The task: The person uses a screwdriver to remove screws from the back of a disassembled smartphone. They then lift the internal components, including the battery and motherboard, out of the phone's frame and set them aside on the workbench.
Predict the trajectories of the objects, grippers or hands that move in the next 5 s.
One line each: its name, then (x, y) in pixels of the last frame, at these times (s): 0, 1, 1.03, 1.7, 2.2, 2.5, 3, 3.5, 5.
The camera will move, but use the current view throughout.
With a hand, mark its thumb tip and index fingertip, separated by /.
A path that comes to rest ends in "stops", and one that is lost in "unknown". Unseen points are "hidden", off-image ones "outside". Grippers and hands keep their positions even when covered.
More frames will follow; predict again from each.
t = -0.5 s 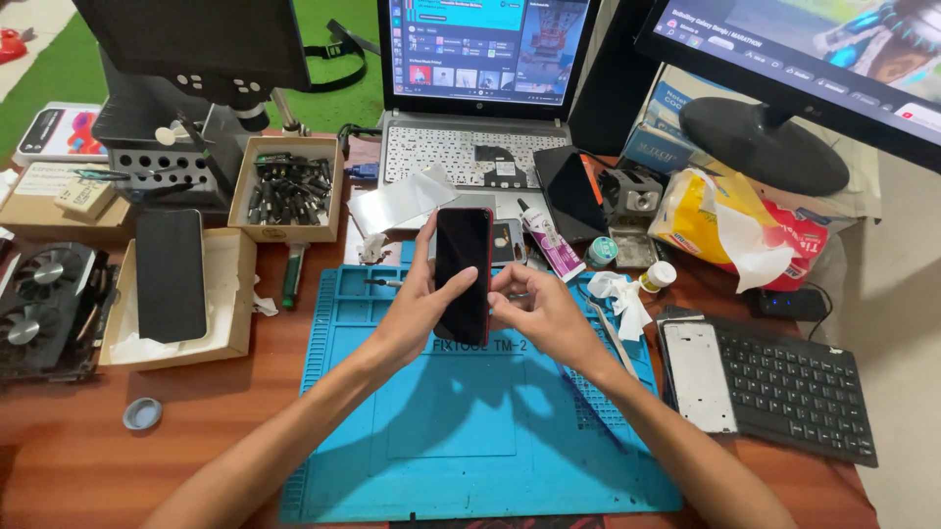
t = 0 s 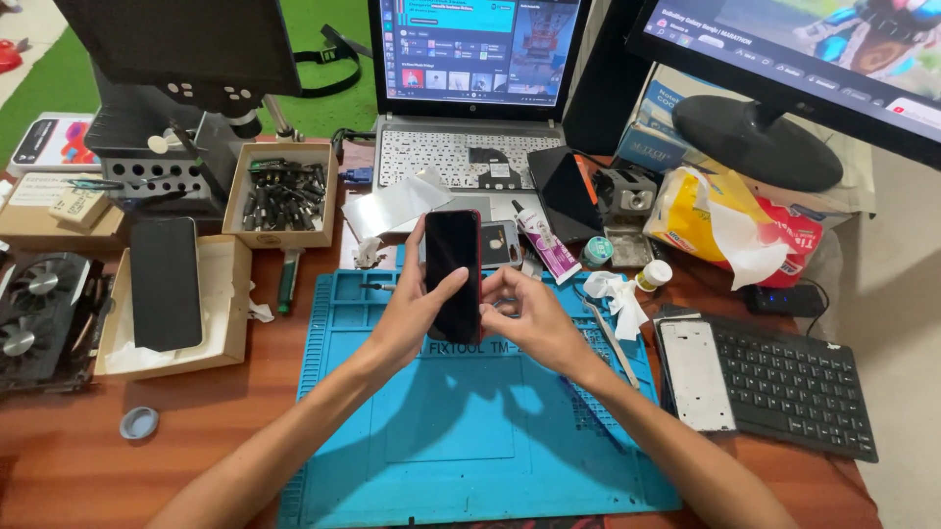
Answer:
smartphone body with black screen and exposed battery: (453, 276) (474, 303) (474, 303) (477, 292) (437, 265) (436, 260) (448, 253) (448, 260) (445, 277)
red phone back frame: (479, 276) (504, 305) (504, 305) (504, 292) (443, 263) (440, 259) (452, 252) (458, 252) (471, 257)
left hand: (466, 269)/(425, 210) (509, 321)/(461, 232) (510, 323)/(462, 232) (486, 333)/(466, 232) (449, 269)/(420, 216) (448, 273)/(418, 217) (452, 261)/(431, 213) (453, 264)/(434, 212) (450, 282)/(434, 226)
right hand: (475, 309)/(471, 295) (504, 270)/(499, 237) (505, 267)/(500, 237) (515, 264)/(508, 254) (474, 303)/(470, 258) (455, 318)/(454, 269) (457, 306)/(461, 256) (462, 299)/(463, 257) (466, 304)/(476, 266)

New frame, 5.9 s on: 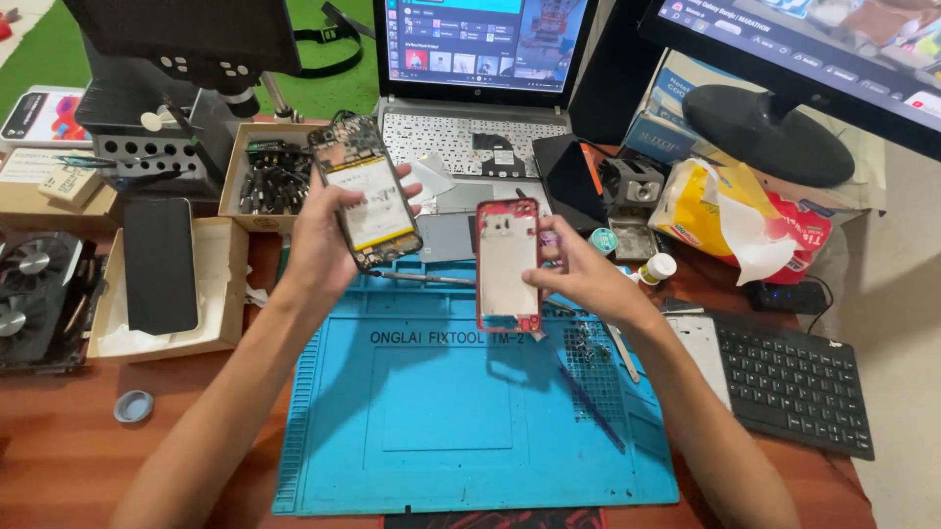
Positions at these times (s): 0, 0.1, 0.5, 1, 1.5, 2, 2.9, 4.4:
smartphone body with black screen and exposed battery: (365, 191) (347, 183) (337, 177) (358, 189) (425, 245) (470, 289) (482, 295) (483, 313)
red phone back frame: (509, 266) (495, 301) (481, 318) (485, 312) (488, 320) (511, 339) stops
left hand: (363, 204)/(345, 141) (349, 193)/(332, 132) (338, 186)/(318, 123) (358, 198)/(340, 136) (427, 250)/(425, 185) (477, 301)/(482, 234) (486, 313)/(486, 241) (491, 310)/(500, 259)
right hand: (518, 277)/(519, 234) (513, 292)/(510, 257) (505, 321)/(490, 260) (496, 316)/(485, 282) (500, 301)/(496, 301) (504, 270)/(499, 260) (494, 278)/(489, 271) (531, 255)/(529, 254)

